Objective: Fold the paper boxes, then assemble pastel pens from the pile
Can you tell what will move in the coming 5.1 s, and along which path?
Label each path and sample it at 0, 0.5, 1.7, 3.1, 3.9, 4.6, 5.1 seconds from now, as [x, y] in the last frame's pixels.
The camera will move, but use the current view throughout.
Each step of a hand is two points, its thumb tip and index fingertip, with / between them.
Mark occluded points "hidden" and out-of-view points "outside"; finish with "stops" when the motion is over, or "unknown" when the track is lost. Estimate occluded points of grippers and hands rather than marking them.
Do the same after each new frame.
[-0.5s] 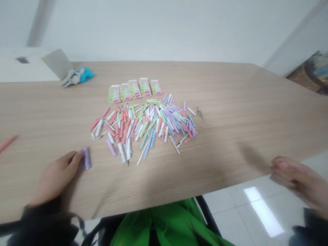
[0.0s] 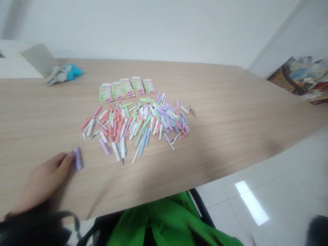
pink pen barrel: hidden hidden [131, 135] [119, 138] [123, 139] [134, 142] [129, 140]
small pink and white pen plunger: hidden hidden [177, 136] hidden hidden [144, 142] [147, 138]
left hand: [74, 155]/[73, 162] [49, 152]/[62, 156] [138, 135]/[139, 139] [127, 131]/[125, 139] [132, 139]/[131, 141] [142, 141]/[140, 152] [139, 140]/[140, 148]

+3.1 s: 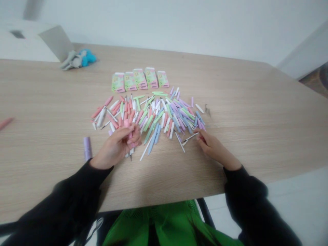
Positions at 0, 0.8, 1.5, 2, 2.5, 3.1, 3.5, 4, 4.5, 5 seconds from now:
pink pen barrel: [129, 134] [133, 135] [144, 140] [139, 137] [140, 138] [140, 138] [141, 138] [144, 142] [142, 141] [140, 140]
small pink and white pen plunger: hidden hidden [155, 141] [159, 138] [156, 141] [156, 142] [157, 142] [156, 145] [157, 143] [164, 146]
left hand: [138, 127]/[134, 136] [143, 137]/[141, 138] [153, 140]/[150, 151] [149, 138]/[150, 146] [150, 137]/[146, 149] [150, 138]/[150, 148] [150, 138]/[151, 149] [154, 144]/[145, 157] [153, 141]/[148, 153] [142, 127]/[146, 140]
right hand: [197, 138]/[192, 133] [192, 139]/[190, 140] [154, 140]/[155, 141] [162, 140]/[157, 139] [162, 141]/[156, 140] [162, 141]/[158, 145] [161, 141]/[158, 144] [159, 143]/[154, 143] [155, 146]/[151, 146] [163, 148]/[164, 153]

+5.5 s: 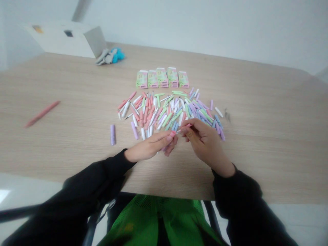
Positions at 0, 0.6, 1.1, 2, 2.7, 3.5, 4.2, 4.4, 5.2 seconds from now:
pink pen barrel: [170, 140] [170, 140] [169, 139] [157, 132] [159, 127] [158, 125] [160, 125] [161, 125] [166, 139]
small pink and white pen plunger: [184, 128] [180, 131] [176, 130] hidden hidden hidden hidden hidden hidden
left hand: [175, 136]/[172, 151] [175, 136]/[172, 150] [173, 133]/[172, 148] [162, 118]/[167, 135] [157, 113]/[166, 122] [158, 111]/[162, 125] [159, 117]/[163, 126] [159, 117]/[163, 126] [169, 139]/[165, 141]
right hand: [182, 127]/[182, 131] [176, 132]/[175, 136] [176, 135]/[165, 122] [180, 135]/[176, 123] [158, 145]/[158, 146] [162, 143]/[163, 146] [167, 139]/[167, 144] [169, 139]/[170, 145] [169, 135]/[167, 133]

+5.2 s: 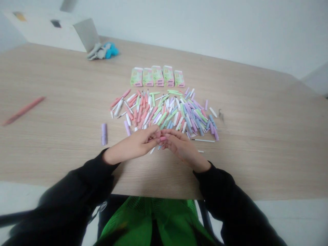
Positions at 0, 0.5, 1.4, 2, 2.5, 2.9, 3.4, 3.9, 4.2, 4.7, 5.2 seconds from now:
pink pen barrel: [160, 139] [152, 134] [149, 127] [146, 142] [144, 139] [145, 138] stops
small pink and white pen plunger: hidden hidden hidden [166, 136] [173, 131] [170, 134] [170, 135] [170, 136] [169, 137] [169, 139] [166, 139]
left hand: [163, 139]/[160, 141] [160, 135]/[154, 137] [146, 116]/[144, 125] [167, 136]/[161, 143] [163, 132]/[158, 138] [164, 135]/[158, 142] [164, 136]/[157, 143] [164, 136]/[158, 143] [165, 136]/[157, 144] [167, 140]/[160, 147] [167, 140]/[159, 144]
right hand: [164, 135]/[161, 133] [164, 138]/[161, 138] [169, 132]/[166, 131] [165, 137]/[156, 134] [175, 132]/[175, 131] [172, 134]/[174, 137] [174, 136]/[176, 139] [174, 136]/[175, 139] [173, 138]/[175, 140] [169, 140]/[176, 140] [168, 141]/[166, 139]

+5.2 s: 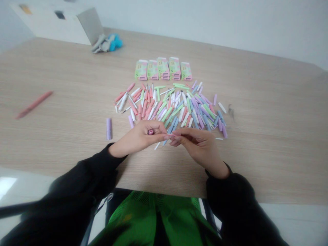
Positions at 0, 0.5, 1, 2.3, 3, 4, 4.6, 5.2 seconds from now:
pink pen barrel: [151, 133] [152, 134] [153, 133] [155, 125] [170, 128] [172, 127] [180, 127] [189, 127]
left hand: [172, 136]/[163, 141] [172, 135]/[164, 140] [170, 131]/[166, 138] [152, 111]/[150, 119] [168, 122]/[166, 128] [167, 128]/[172, 130] [172, 144]/[177, 133] [171, 132]/[172, 138]
right hand: [174, 137]/[172, 136] [172, 136]/[171, 135] [174, 135]/[173, 134] [177, 137]/[175, 135] [184, 129]/[187, 124] [183, 124]/[179, 116] [186, 125]/[185, 123] [196, 124]/[193, 122]

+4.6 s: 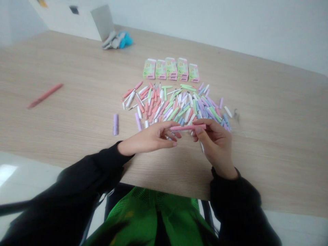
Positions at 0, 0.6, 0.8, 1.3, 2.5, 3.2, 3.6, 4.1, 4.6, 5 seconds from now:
pink pen barrel: [188, 128] [197, 128] [197, 128] [197, 128] [197, 128] [203, 128] [190, 132] [173, 125] [171, 124] [169, 123]
left hand: [178, 144]/[184, 134] [178, 132]/[179, 138] [179, 132]/[178, 139] [179, 131]/[175, 137] [179, 133]/[176, 134] [177, 133]/[174, 136] [183, 141]/[187, 136] [173, 124]/[170, 116] [172, 122]/[168, 118] [167, 116]/[164, 113]
right hand: [195, 126]/[193, 124] [204, 126]/[202, 124] [205, 126]/[203, 124] [205, 127]/[202, 124] [205, 126]/[202, 124] [212, 125]/[207, 123] [195, 131]/[193, 130] [181, 132]/[178, 130] [178, 134]/[177, 133] [180, 134]/[177, 130]

